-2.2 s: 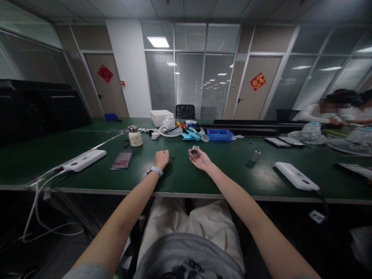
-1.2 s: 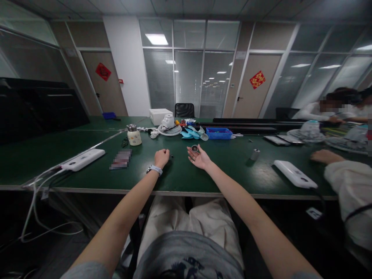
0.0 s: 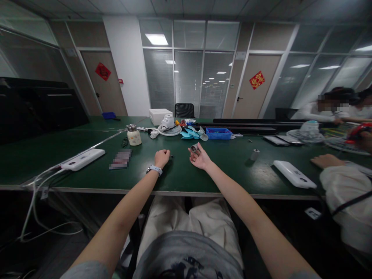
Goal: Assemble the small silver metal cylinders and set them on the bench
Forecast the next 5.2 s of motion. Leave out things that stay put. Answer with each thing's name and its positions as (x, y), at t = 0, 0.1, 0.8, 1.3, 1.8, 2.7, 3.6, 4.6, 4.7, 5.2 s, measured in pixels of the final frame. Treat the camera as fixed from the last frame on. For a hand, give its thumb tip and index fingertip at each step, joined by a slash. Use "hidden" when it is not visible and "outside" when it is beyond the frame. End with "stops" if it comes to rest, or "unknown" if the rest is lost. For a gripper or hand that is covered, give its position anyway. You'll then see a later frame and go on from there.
silver metal cylinder: (195, 148) (196, 148) (197, 149) (197, 150) (198, 151) (203, 156) stops
right hand: (198, 144)/(194, 148) (198, 144)/(193, 147) (199, 144)/(188, 146) (197, 145)/(188, 147) (197, 146)/(193, 150) (194, 149)/(201, 155) (197, 148)/(199, 152) (198, 146)/(196, 149) stops

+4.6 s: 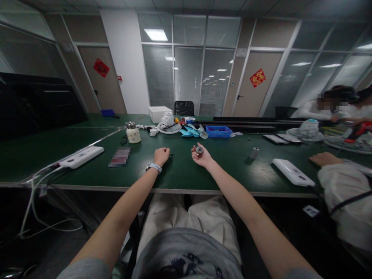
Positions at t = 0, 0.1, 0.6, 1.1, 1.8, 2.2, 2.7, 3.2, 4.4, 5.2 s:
right hand: (197, 144)/(196, 147) (196, 144)/(196, 147) (196, 146)/(196, 147) (198, 144)/(197, 144) (200, 145)/(200, 145) (200, 144)/(199, 145) (198, 143)/(196, 147) (189, 149)/(193, 147) (188, 149)/(188, 144) (191, 148)/(192, 141)

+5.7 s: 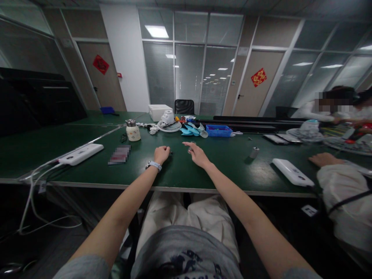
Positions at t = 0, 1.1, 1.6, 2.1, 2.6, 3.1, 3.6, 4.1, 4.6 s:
silver metal cylinder: (191, 150) (240, 145) (241, 146) stops
tiny dark metal fitting: (172, 153) (172, 153) (172, 153) (170, 151) (242, 139) (244, 143) hidden hidden hidden
left hand: (168, 147)/(169, 153) (172, 147)/(169, 150) (169, 146)/(168, 150) (165, 146)/(164, 145) (165, 148)/(168, 149) stops
right hand: (191, 152)/(183, 143) (236, 147)/(248, 140) (229, 141)/(242, 133) (168, 152)/(171, 151) (243, 137)/(243, 138) (245, 141)/(247, 142) (256, 144)/(260, 144) (247, 142)/(249, 143) (246, 141)/(248, 144)

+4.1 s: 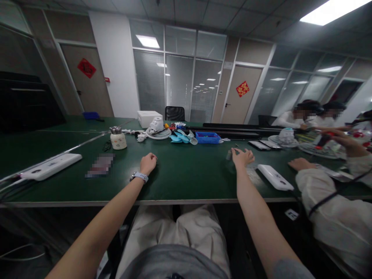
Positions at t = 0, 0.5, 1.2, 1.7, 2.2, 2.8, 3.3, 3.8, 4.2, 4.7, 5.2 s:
silver metal cylinder: hidden hidden hidden (242, 159) (195, 152) (170, 157) stops
tiny dark metal fitting: hidden hidden hidden (243, 156) (192, 149) hidden hidden hidden (169, 153) (166, 148) (162, 158)
left hand: (154, 158)/(156, 159) (154, 159)/(157, 160) (154, 159)/(157, 160) (154, 159)/(157, 160) (156, 159)/(157, 160) (166, 153)/(166, 153) (171, 154)/(169, 150) (171, 153)/(167, 148) (169, 151)/(167, 148) (166, 148)/(162, 145) (160, 155)/(157, 153)
right hand: (234, 149)/(236, 150) (233, 148)/(235, 151) (238, 148)/(239, 149) (238, 159)/(243, 158) (189, 154)/(193, 150) (164, 161)/(169, 157) stops

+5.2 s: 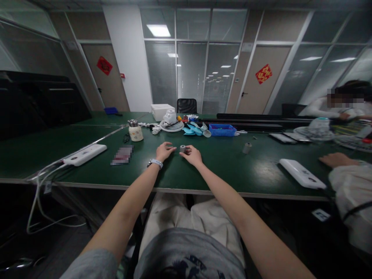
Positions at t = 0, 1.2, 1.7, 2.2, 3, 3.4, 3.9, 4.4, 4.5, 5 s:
silver metal cylinder: (247, 148) (247, 148) (247, 148) (247, 148) (247, 148) (247, 148) (247, 148) (247, 148) (247, 148) (226, 148)
silver metal cylinder: (184, 149) (199, 145) (224, 138) (266, 152) stops
tiny dark metal fitting: (176, 150) (173, 151) (173, 151) (173, 151) (172, 152) (202, 142) (265, 147) stops
left hand: (174, 146)/(171, 145) (163, 142)/(166, 145) (165, 142)/(167, 145) (165, 143)/(167, 145) (162, 143)/(162, 144) (163, 144)/(163, 144) stops
right hand: (180, 154)/(184, 149) (202, 140)/(198, 144) (219, 137)/(225, 133) (262, 152)/(267, 152) (171, 151)/(175, 150) (204, 142)/(204, 142) (267, 146)/(267, 147) (262, 144)/(274, 140) (253, 142)/(265, 136) (243, 147)/(253, 140)

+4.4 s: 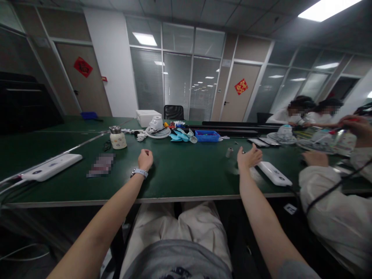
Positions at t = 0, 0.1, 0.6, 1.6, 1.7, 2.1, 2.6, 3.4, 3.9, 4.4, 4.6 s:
silver metal cylinder: (229, 153) (229, 153) (211, 153) (176, 153) (178, 155) (179, 155) (179, 158) (178, 156) (183, 155) (183, 154) (186, 151)
tiny dark metal fitting: (230, 149) hidden hidden hidden hidden hidden hidden (170, 149) (166, 158) stops
left hand: (150, 152)/(150, 151) (150, 152)/(150, 151) (151, 152)/(151, 152) (172, 149)/(172, 147) (175, 149)/(176, 148) (177, 151)/(177, 152) (176, 153)/(176, 152) (168, 149)/(167, 147) (166, 156)/(162, 155) (158, 153)/(159, 151) (158, 153)/(159, 151)
right hand: (242, 148)/(251, 145) (234, 147)/(244, 141) (226, 151)/(235, 145) (172, 158)/(175, 152) (173, 159)/(176, 153) (173, 161)/(176, 154) (173, 162)/(176, 155) (173, 162)/(177, 155) (178, 160)/(182, 155) (179, 157)/(182, 154) (185, 151)/(184, 152)

